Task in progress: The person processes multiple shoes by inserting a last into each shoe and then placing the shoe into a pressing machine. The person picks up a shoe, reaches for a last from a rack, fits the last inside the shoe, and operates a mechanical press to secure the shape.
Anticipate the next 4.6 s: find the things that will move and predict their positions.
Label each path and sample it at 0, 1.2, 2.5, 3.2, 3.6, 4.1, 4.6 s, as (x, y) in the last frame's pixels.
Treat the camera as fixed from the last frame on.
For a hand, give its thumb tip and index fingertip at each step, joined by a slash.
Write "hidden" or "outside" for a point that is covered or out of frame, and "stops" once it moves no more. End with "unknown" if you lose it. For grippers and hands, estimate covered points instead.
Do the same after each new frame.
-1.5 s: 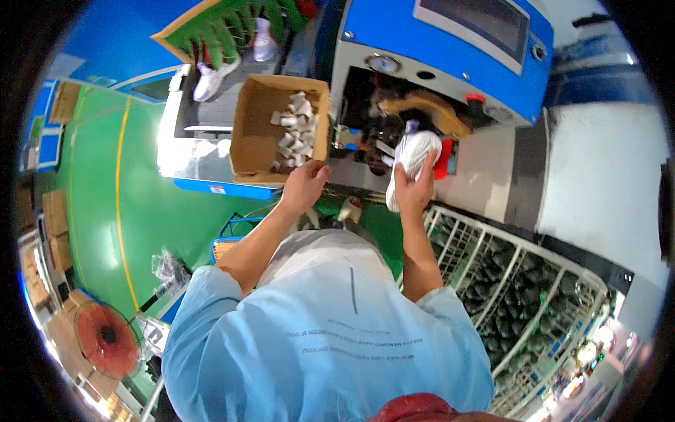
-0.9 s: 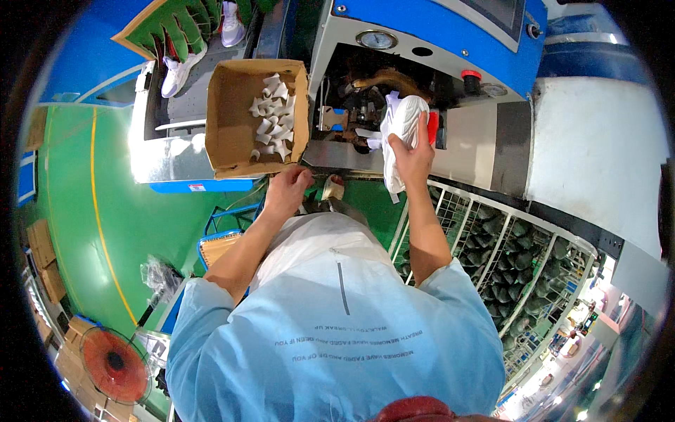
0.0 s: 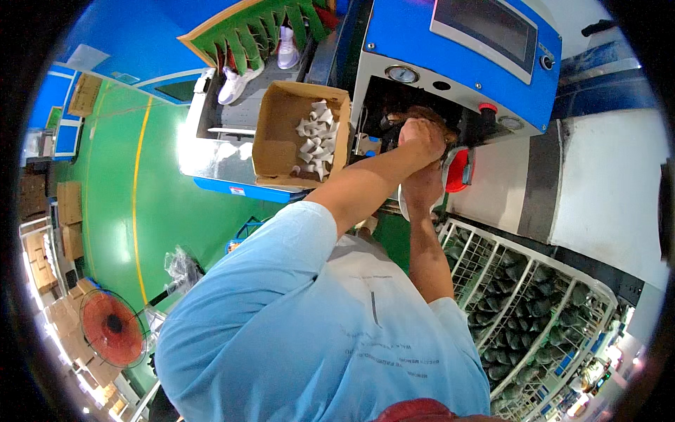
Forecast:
white and lavender sneaker: (422, 174) (348, 217) (398, 287) (216, 149) (218, 130) (219, 148) (219, 148)
white and lavender sneaker: (238, 83) (238, 83) (238, 83) (238, 83) (238, 83) (264, 81) (236, 163)
left hand: (445, 147)/(426, 137) (346, 207)/(335, 198) (402, 287)/(398, 280) (225, 181)/(224, 178) (235, 125)/(229, 115) (270, 81)/(260, 77) (225, 169)/(227, 149)
right hand: (405, 160)/(430, 150) (402, 183)/(407, 172) (425, 378)/(426, 374) (472, 182)/(472, 173) (384, 54)/(412, 33) (390, 58)/(421, 39) (292, 150)/(296, 105)

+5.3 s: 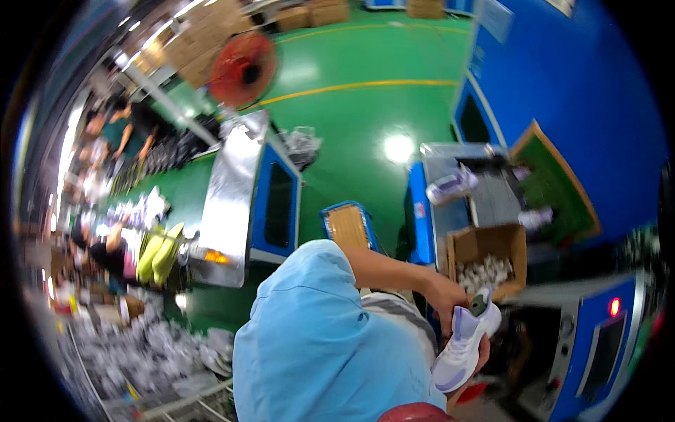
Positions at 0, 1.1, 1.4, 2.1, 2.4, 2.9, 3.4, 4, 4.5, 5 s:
white and lavender sneaker: (466, 343) (486, 372) (493, 355) (494, 361) (443, 354) (448, 332) (427, 366) (429, 368) (433, 286) (441, 199)
dark green shoe last: (478, 306) hidden hidden (510, 348) (482, 353) (455, 371) outside outside hidden hidden
left hand: (448, 332)/(454, 321) (479, 349)/(477, 345) (474, 340)/(470, 341) (476, 306)/(465, 310) (458, 341)/(438, 357) (457, 314)/(453, 318) (435, 348)/(435, 345) (435, 346)/(434, 344) (435, 246)/(437, 246) (416, 207)/(414, 202)
right hand: (482, 338)/(474, 324) (495, 370)/(506, 382) (495, 348)/(520, 352) (482, 357)/(504, 372) (433, 361)/(461, 368) (436, 383)/(449, 391) outside outside (413, 384)/(410, 385) (445, 347)/(454, 350)

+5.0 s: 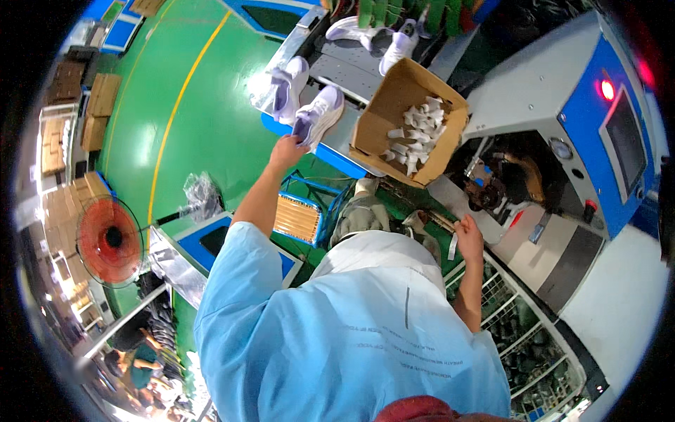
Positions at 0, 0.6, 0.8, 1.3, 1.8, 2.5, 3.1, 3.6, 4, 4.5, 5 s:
white and lavender sneaker: (288, 90) (270, 92) (266, 138) (198, 328) hidden hidden hidden hidden hidden hidden hidden
white and lavender sneaker: (319, 116) (302, 90) (289, 153) (211, 331) hidden hidden hidden hidden hidden hidden hidden
white and lavender sneaker: (400, 47) (400, 47) (400, 47) (400, 47) (400, 47) (380, 92) (496, 217) (492, 267) (483, 261) (512, 219) (511, 201)
dark green shoe last: hidden hidden hidden hidden (417, 31) hidden hidden (470, 218) (462, 224) hidden hidden
small white plastic insert: hidden hidden hidden hidden hidden hidden hidden hidden hidden (485, 214) (462, 189)
left hand: (309, 146)/(303, 143) (303, 112)/(294, 109) (282, 174)/(274, 171) (206, 301)/(208, 306) (382, 74)/(371, 54) (360, 99)/(366, 87) (474, 211)/(477, 192) (476, 231)/(470, 237) (477, 240)/(464, 228) (486, 221)/(485, 216) (471, 193)/(461, 199)
right hand: (458, 224)/(468, 215) (454, 232)/(463, 217) (447, 227)/(454, 209) (484, 178)/(487, 164) (544, 119)/(582, 129) (480, 145)/(533, 140) (478, 254)/(530, 230) (509, 290)/(512, 252) (492, 276)/(507, 236) (516, 211)/(544, 205) (500, 194)/(539, 193)

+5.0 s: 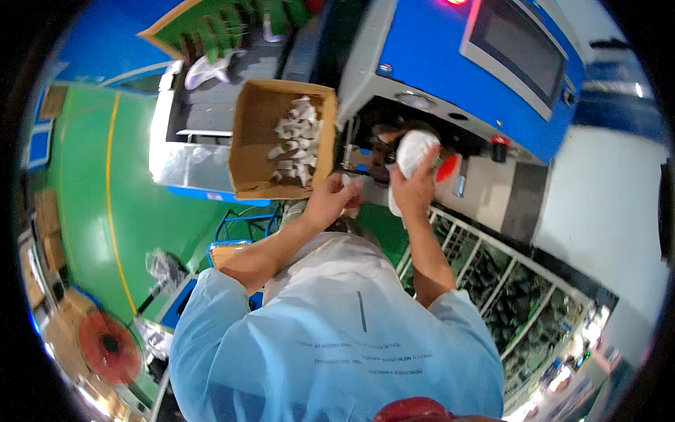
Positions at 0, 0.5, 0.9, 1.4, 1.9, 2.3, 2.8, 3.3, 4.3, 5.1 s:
white and lavender sneaker: (413, 167) (401, 204) (420, 190) (419, 185) (404, 167) (400, 183) (397, 189) (363, 247) (371, 247) (193, 157)
dark green shoe last: hidden hidden hidden hidden hidden hidden hidden (394, 178) (481, 282) hidden
left hand: (360, 183)/(356, 192) (324, 180)/(323, 181) (333, 202)/(334, 200) (336, 194)/(335, 195) (369, 183)/(365, 177) (427, 157)/(414, 145) (405, 179)/(397, 174) (370, 213)/(372, 231) (354, 242)/(353, 232) (188, 196)/(189, 189)
right hand: (398, 165)/(439, 145) (386, 210)/(427, 196) (407, 187)/(446, 168) (411, 179)/(449, 152) (389, 175)/(426, 147) (380, 180)/(423, 167) (371, 188)/(396, 177) (359, 260)/(386, 233) (480, 276)/(483, 285) (457, 195)/(459, 183)

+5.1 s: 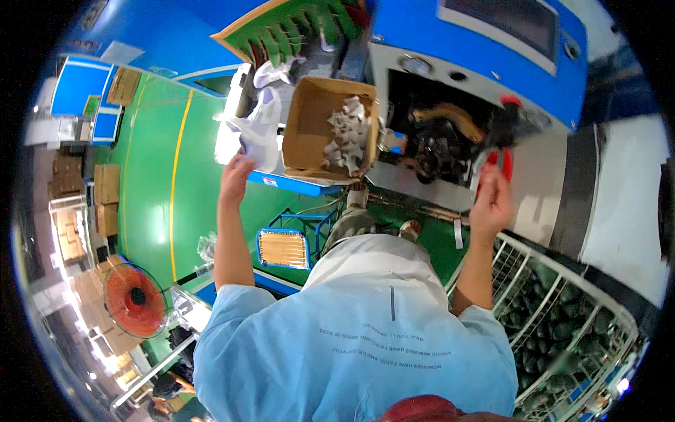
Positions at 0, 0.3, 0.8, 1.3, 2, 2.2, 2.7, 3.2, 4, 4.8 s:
white and lavender sneaker: (258, 129) (264, 136) (262, 139) stops
white and lavender sneaker: (273, 72) (273, 72) (293, 72) (300, 104) (425, 229) (451, 231) (435, 215) (452, 172) (448, 168) (402, 220)
dark green shoe last: hidden hidden hidden (304, 89) (401, 193) (425, 208) (409, 196) (428, 172) (456, 136) (454, 217)
small white plastic insert: hidden hidden hidden hidden hidden hidden (404, 187) (425, 182) hidden hidden
left hand: (248, 162)/(250, 158) (269, 148)/(263, 155) (296, 93)/(285, 91) (286, 147)/(314, 143) (392, 223)/(391, 219) (386, 239)/(380, 247) (405, 193)/(405, 184) (426, 179)/(428, 181) (385, 167)/(388, 173) (383, 191)/(387, 193)
right hand: (489, 177)/(491, 166) (423, 56)/(443, 32) (413, 72)/(455, 46) (331, 121)/(369, 80) (443, 212)/(413, 209) (460, 234)/(465, 196) (440, 220)/(461, 183) (446, 163)/(477, 138) (444, 176)/(476, 162) (434, 240)/(465, 228)

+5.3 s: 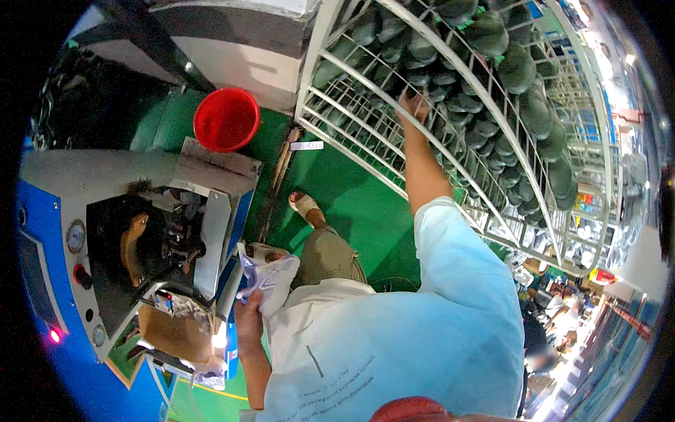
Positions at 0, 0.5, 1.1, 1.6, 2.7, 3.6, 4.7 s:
white and lavender sneaker: (209, 375) (213, 376) (217, 377) (405, 414) hidden hidden hidden
white and lavender sneaker: (268, 279) (194, 371) (217, 361) (399, 405) hidden hidden hidden
white and lavender sneaker: (125, 297) (125, 297) (125, 297) (125, 297) (141, 297) (160, 348) (199, 301)
dark green shoe last: hidden hidden hidden hidden (132, 298) hidden (185, 288)
left hand: (256, 293)/(256, 286) (214, 398)/(202, 384) (235, 366)/(236, 368) (417, 403)/(426, 406) (142, 291)/(142, 301) (164, 346)/(164, 340) (201, 319)/(193, 311)
right hand: (400, 92)/(416, 91) (343, 139)/(346, 132) (226, 253)/(214, 243) (205, 319)/(200, 314) (113, 340)/(86, 329) (184, 364)/(135, 326) (197, 287)/(180, 252)

